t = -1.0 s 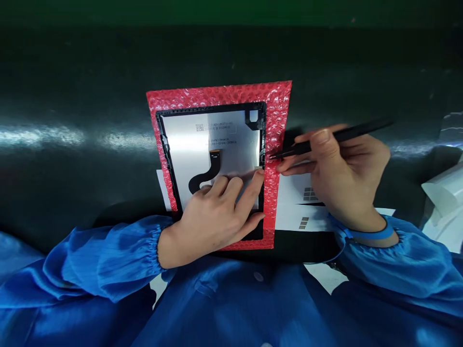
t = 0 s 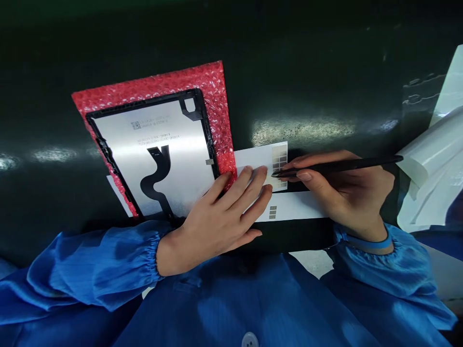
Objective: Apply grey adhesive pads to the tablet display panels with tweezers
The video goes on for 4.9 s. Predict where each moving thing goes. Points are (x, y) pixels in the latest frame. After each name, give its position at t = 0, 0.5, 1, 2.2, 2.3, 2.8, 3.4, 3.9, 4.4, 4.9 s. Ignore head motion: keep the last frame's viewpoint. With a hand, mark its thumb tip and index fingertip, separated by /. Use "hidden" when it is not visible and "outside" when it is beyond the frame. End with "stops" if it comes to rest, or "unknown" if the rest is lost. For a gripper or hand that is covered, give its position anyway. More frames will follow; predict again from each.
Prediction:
black tweezers: (337, 167) (333, 160) (327, 144) (132, 128) (133, 129) (145, 123) (285, 147) (290, 154) (319, 144) (305, 150)
tablet display panel on red bubble wrap: (158, 152) (158, 152) (158, 152) (158, 152) (158, 152) (158, 152) (183, 184) (183, 188) outside hidden
small grey adhesive pad: (275, 174) (273, 176) (250, 170) (115, 161) (115, 161) hidden hidden hidden hidden hidden
left hand: (259, 225)/(268, 185) (257, 225)/(268, 186) (239, 247)/(231, 213) (174, 208)/(186, 182) (178, 209)/(186, 182) (180, 230)/(187, 183) (140, 193)/(137, 205) (136, 189)/(129, 197) unknown
right hand: (293, 171)/(289, 168) (293, 164)/(289, 166) (289, 141)/(287, 146) (116, 133)/(126, 140) (116, 134)/(127, 140) (118, 114)/(135, 124) (261, 145)/(269, 143) (281, 154)/(268, 148) (333, 125)/(297, 133) (326, 130)/(289, 140)

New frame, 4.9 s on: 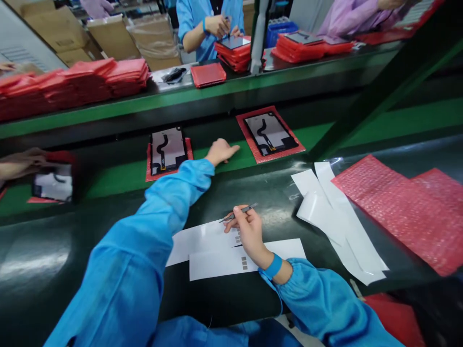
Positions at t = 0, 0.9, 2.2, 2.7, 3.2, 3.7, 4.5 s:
black tweezers: (237, 213) (242, 206) (264, 252) (260, 244) (225, 209) (227, 207) (247, 210)
tablet display panel on red bubble wrap: (270, 133) hidden (188, 226) stops
small grey adhesive pad: hidden hidden (240, 261) (238, 260) (206, 225) (210, 224) hidden
right hand: (234, 204)/(234, 210) (240, 197)/(243, 202) (254, 254)/(254, 249) (252, 242)/(254, 245) (214, 208)/(221, 211) (218, 207)/(221, 210) (239, 212)/(238, 210)

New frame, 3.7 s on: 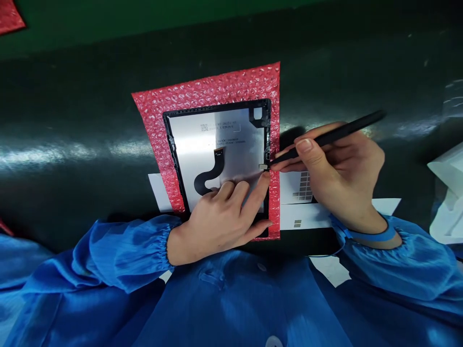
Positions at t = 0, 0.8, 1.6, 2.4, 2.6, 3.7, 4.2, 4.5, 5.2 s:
black tweezers: (326, 139) (402, 160) (362, 194) (370, 170) (235, 148) (205, 127) (211, 123) (223, 129) (374, 144)
tablet display panel on red bubble wrap: (221, 164) (221, 164) (221, 164) (221, 164) (221, 164) (221, 164) (221, 164) (221, 164) (228, 192)
small grey adhesive pad: hidden hidden (302, 194) (281, 187) (261, 181) (187, 159) (187, 159) (188, 158) hidden
left hand: (268, 216)/(266, 175) (274, 213)/(260, 164) (279, 238)/(293, 202) (257, 245)/(264, 208) (226, 227)/(234, 187) (215, 211)/(234, 182) (218, 226)/(235, 183) (211, 208)/(199, 189) (193, 187)/(155, 160)
right hand: (296, 137)/(295, 143) (354, 158)/(352, 152) (320, 194)/(323, 184) (326, 164)/(326, 166) (208, 148)/(210, 152) (184, 133)/(187, 138) (186, 126)/(189, 132) (208, 107)/(218, 121) (375, 129)/(355, 134)

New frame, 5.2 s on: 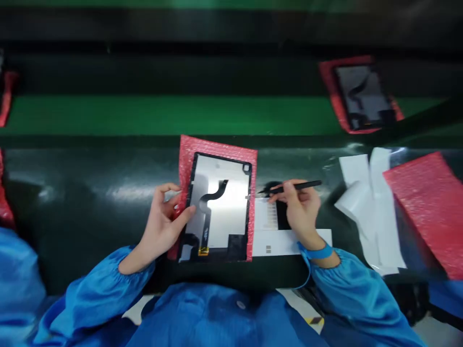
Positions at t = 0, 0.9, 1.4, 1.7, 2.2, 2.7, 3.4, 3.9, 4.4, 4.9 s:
black tweezers: (291, 188) (295, 193) (295, 193) (296, 189) (325, 194) (294, 241) (295, 242) (298, 215) (271, 175) (269, 173)
tablet display panel on red bubble wrap: (217, 205) (206, 86) (206, 86) (206, 86) (206, 86) hidden hidden hidden hidden hidden
tablet display panel on red bubble wrap: (362, 94) (362, 94) (343, 96) (326, 92) (219, 183) (215, 186) stops
small grey adhesive pad: hidden hidden hidden hidden hidden (263, 245) (263, 245) (263, 230) (243, 189) (241, 188)
left hand: (197, 204)/(176, 187) (297, 101)/(286, 100) (338, 89)/(323, 85) (323, 74)/(312, 72) (197, 197)/(174, 188) (226, 262)/(234, 246) (243, 287)/(261, 252) (247, 293)/(264, 252) (250, 238)/(248, 218) (246, 224)/(244, 198)
right hand: (286, 180)/(285, 184) (293, 187)/(281, 191) (299, 185)/(287, 188) (310, 180)/(298, 182) (330, 183)/(318, 186) (282, 241)/(281, 237) (279, 240)/(279, 237) (286, 212)/(285, 215) (259, 171)/(263, 176) (256, 172)/(259, 175)

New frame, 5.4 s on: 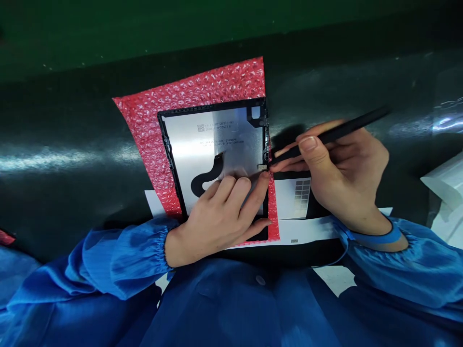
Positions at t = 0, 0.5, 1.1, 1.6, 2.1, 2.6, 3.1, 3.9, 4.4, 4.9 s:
black tweezers: (329, 137) (329, 137) (326, 137) (396, 192) (350, 223) (347, 219) stops
left hand: (269, 214)/(264, 173) (269, 214)/(264, 174) (273, 214)/(263, 168) (275, 219)/(266, 176) (276, 254)/(287, 216) (275, 254)/(287, 216) (274, 252)/(287, 216) (272, 249)/(287, 217) stops
right hand: (297, 134)/(297, 142) (296, 135)/(296, 139) (292, 137)/(292, 139) (342, 189)/(350, 180) (311, 218)/(316, 210) (310, 215)/(312, 209) stops

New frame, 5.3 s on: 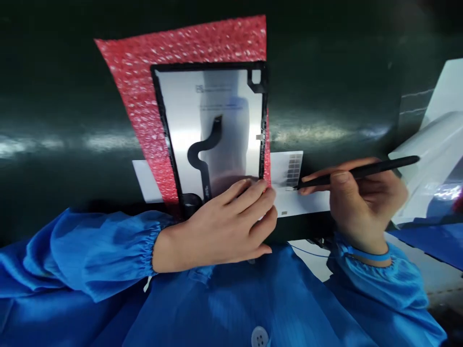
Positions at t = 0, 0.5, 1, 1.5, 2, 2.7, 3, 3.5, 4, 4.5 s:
black tweezers: (356, 173) (200, 61) (198, 64) (200, 64) (203, 57) (314, 118) (347, 113) (339, 116) (356, 112) (414, 201)
tablet display panel on red bubble wrap: (214, 135) (214, 135) (214, 135) (214, 135) (214, 135) (214, 161) (138, 25) hidden hidden hidden
small grey adhesive pad: (289, 189) (153, 121) (158, 115) (158, 114) hidden hidden hidden hidden hidden hidden
left hand: (270, 244)/(271, 207) (219, 195)/(229, 162) (204, 186)/(228, 162) (203, 184)/(228, 161) (213, 220)/(226, 166) (165, 150)/(161, 160) outside outside unknown
right hand: (327, 171)/(328, 168) (172, 71)/(181, 80) (176, 80)/(183, 84) (175, 79)/(182, 89) (167, 51)/(185, 76) (311, 101)/(308, 110) (366, 93)/(333, 109) (346, 99)/(319, 116) (395, 81)/(337, 105) (384, 193)/(369, 188)

